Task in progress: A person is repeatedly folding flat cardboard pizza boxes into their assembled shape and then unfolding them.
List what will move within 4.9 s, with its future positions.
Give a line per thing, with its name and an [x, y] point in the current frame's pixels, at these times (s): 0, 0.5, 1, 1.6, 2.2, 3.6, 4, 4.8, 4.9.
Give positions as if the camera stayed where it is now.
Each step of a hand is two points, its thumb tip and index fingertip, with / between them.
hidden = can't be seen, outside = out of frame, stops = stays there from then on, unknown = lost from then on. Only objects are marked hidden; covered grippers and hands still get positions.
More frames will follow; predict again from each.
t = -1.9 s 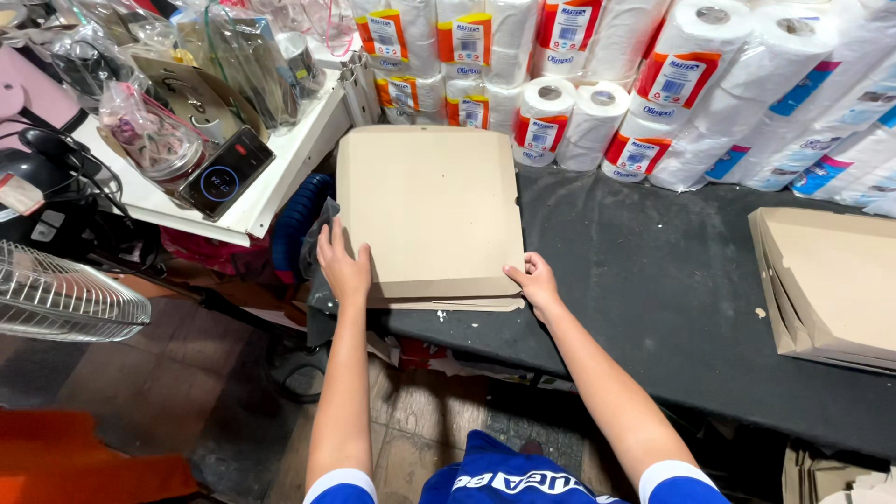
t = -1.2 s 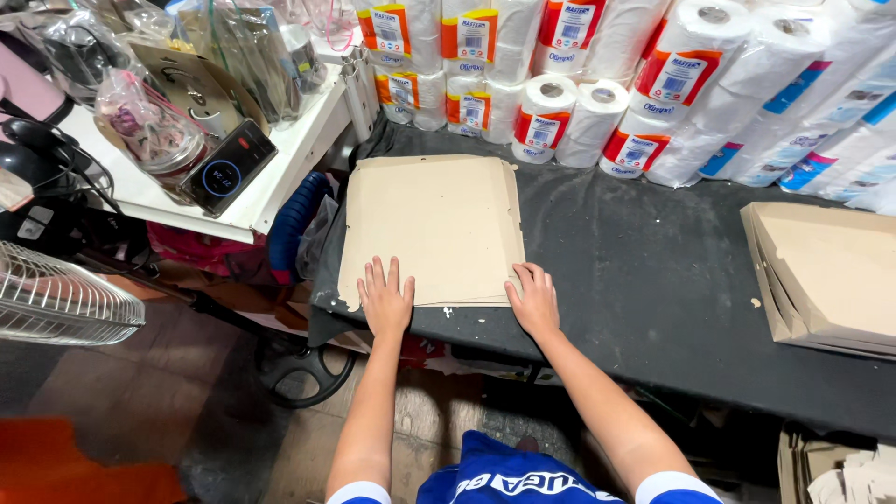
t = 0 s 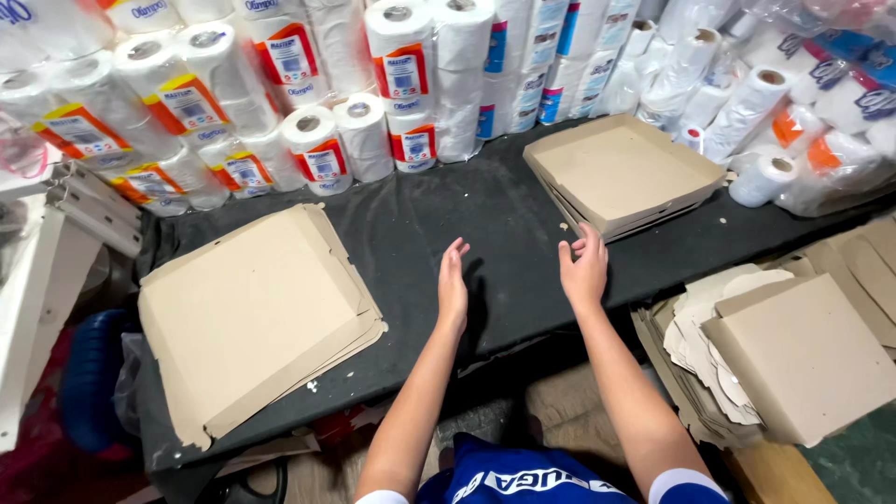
brown cardboard pizza box: [622, 168] [627, 166] [567, 166] [468, 238] [422, 254] [444, 251] [436, 243] [463, 233] [463, 234]
left hand: [449, 252]/[458, 239] [521, 229]/[531, 223] [535, 248]/[510, 216] [514, 315]/[509, 308] [494, 290]/[487, 295] [471, 318]/[467, 321] [487, 305]/[483, 306] [423, 318]/[409, 305] [424, 318]/[415, 317]
right hand: [563, 244]/[579, 225] [593, 225]/[605, 227] [577, 247]/[589, 249] [518, 320]/[521, 325] [499, 287]/[505, 265] [509, 262]/[520, 255] [494, 289]/[509, 268] [558, 254]/[548, 256] [543, 261]/[541, 260]

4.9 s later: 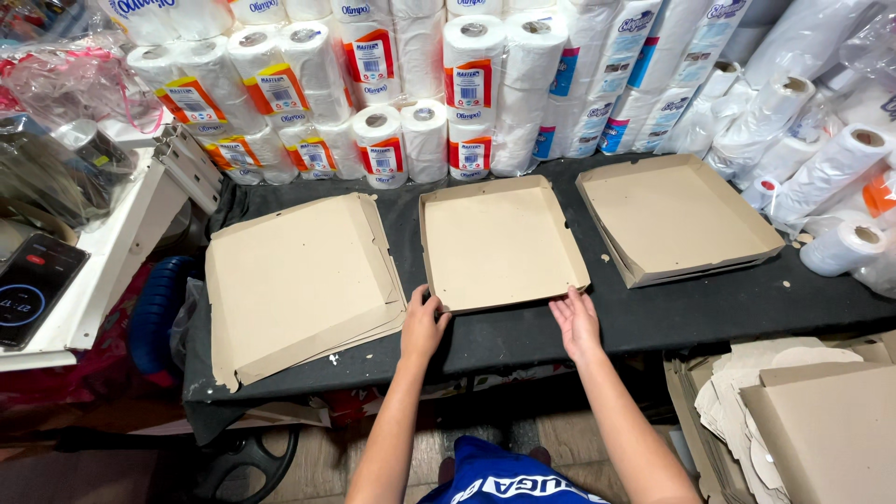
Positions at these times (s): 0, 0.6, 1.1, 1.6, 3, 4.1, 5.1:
brown cardboard pizza box: [501, 244] [512, 259] [503, 259] [520, 262] [507, 269] [520, 277] [420, 302]
left hand: [449, 318]/[440, 315] [467, 331]/[472, 331] [490, 334]/[488, 331] [452, 317]/[465, 300] [504, 348]/[498, 348] [481, 370]/[485, 330] [302, 362]/[308, 357]
right hand: [578, 286]/[577, 285] [506, 324]/[530, 311] [521, 322]/[530, 308] [572, 319]/[570, 302] [556, 306]/[555, 306] [580, 310]/[577, 305] [491, 285]/[483, 270]

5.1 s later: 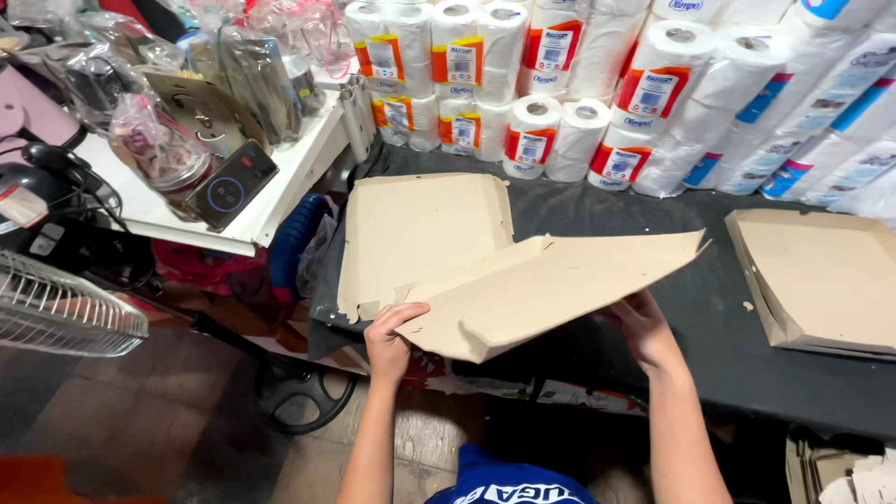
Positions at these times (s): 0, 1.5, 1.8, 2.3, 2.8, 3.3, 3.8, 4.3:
brown cardboard pizza box: [539, 291] [434, 240] stops
brown cardboard pizza box: [832, 277] [832, 277] [832, 277] [832, 277] [832, 277] [832, 277] [832, 277] [847, 290]
left hand: [419, 313]/[427, 311] [378, 268]/[350, 257] [414, 288]/[393, 270] [423, 294]/[402, 275] [426, 293]/[404, 274] [480, 297]/[480, 279] [623, 329]/[627, 318] [647, 339]/[648, 332]
right hand: [616, 295]/[608, 278] [500, 282]/[522, 258] [495, 284]/[520, 264] [506, 295]/[513, 278] [542, 318]/[543, 293] [598, 336]/[601, 317] [748, 348]/[770, 335] [789, 337]/[797, 340]

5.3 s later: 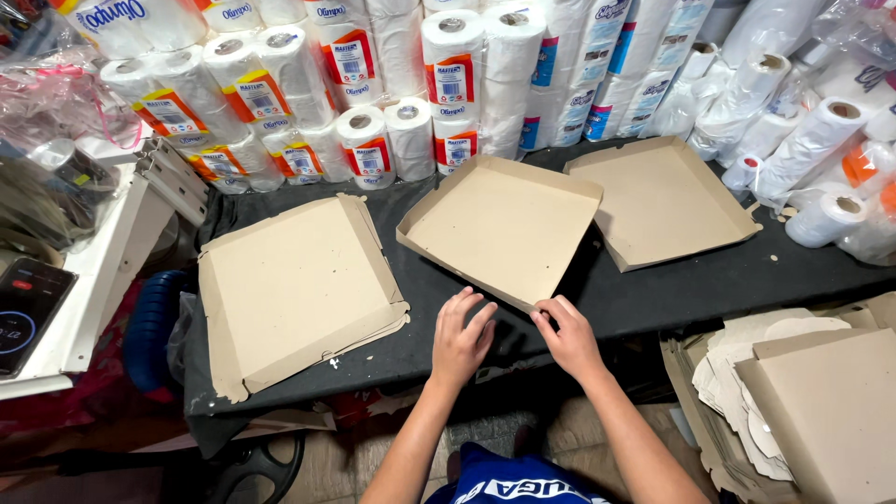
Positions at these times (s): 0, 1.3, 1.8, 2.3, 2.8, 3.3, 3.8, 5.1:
brown cardboard pizza box: [501, 230] [445, 275] [473, 271] [485, 270] [494, 273] [486, 282] [450, 276] [483, 257]
left hand: [491, 319]/[495, 303] [501, 333]/[494, 333] [429, 347]/[437, 337] [465, 358]/[459, 356] [484, 357]/[473, 352] [443, 343]/[439, 338] [450, 344]/[447, 341] [473, 342]/[478, 345]
right hand: [534, 312]/[535, 311] [531, 315]/[528, 303] [580, 281]/[581, 280] [512, 319]/[540, 307] [531, 326]/[542, 307] [553, 320]/[558, 297] [532, 314]/[512, 315] [520, 307]/[538, 290]

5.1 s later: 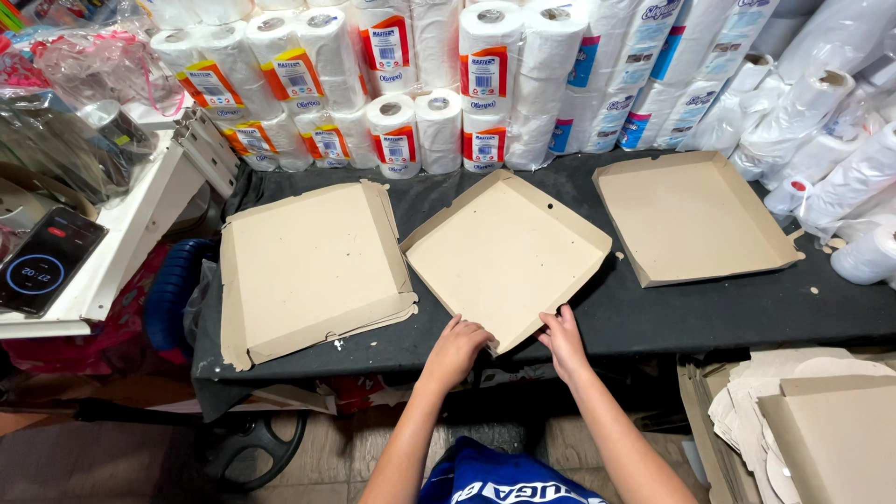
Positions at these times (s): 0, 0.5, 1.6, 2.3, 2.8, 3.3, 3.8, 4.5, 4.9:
brown cardboard pizza box: [505, 259] [515, 268] [476, 263] [495, 260] [496, 259] [497, 260] [499, 268] [504, 306] [497, 302]
left hand: [486, 342]/[491, 344] [472, 341]/[474, 315] [476, 329]/[474, 326] [443, 344]/[453, 349] [449, 338]/[458, 341] [450, 337]/[457, 340] [452, 377]/[455, 338] [413, 325]/[411, 312] [385, 332]/[398, 320]
right hand: [538, 311]/[559, 296] [564, 314]/[571, 307] [529, 314]/[519, 303] [551, 304]/[549, 300] [550, 302]/[549, 295] [551, 302]/[550, 296] [561, 309]/[561, 299] [592, 313]/[582, 304] [595, 304]/[580, 301]

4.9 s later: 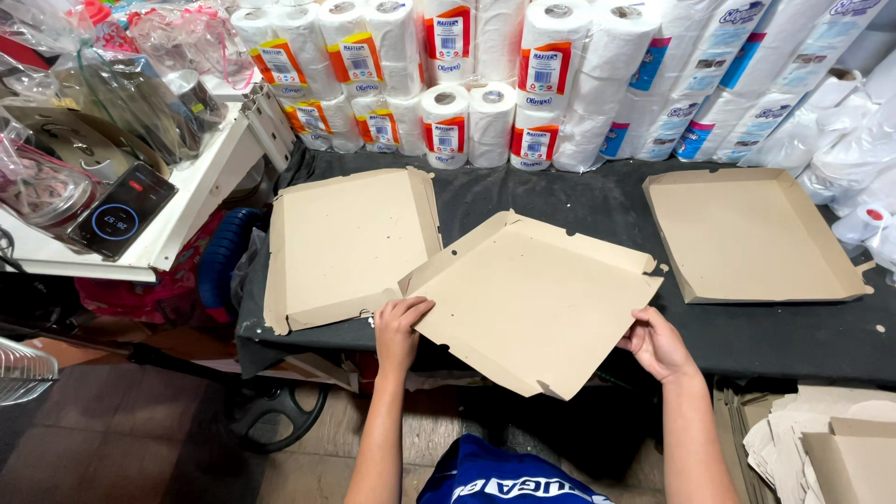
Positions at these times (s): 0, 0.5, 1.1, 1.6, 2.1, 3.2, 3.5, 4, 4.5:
brown cardboard pizza box: [532, 301] [517, 274] [423, 247] [366, 226] [359, 245] [353, 254] [352, 247] stops
left hand: [418, 317]/[432, 307] [395, 319]/[404, 309] [353, 327]/[348, 322] [307, 296]/[289, 292] [302, 283]/[285, 291] [295, 300]/[271, 305] [294, 288]/[271, 292] [298, 287]/[269, 278] [305, 286]/[281, 275]
right hand: [633, 314]/[618, 310] [588, 298]/[587, 279] [522, 294]/[519, 275] [471, 271]/[474, 267] [442, 269]/[453, 268] [441, 286]/[445, 269] [438, 282]/[441, 264] [429, 282]/[435, 259] [425, 283]/[434, 266]

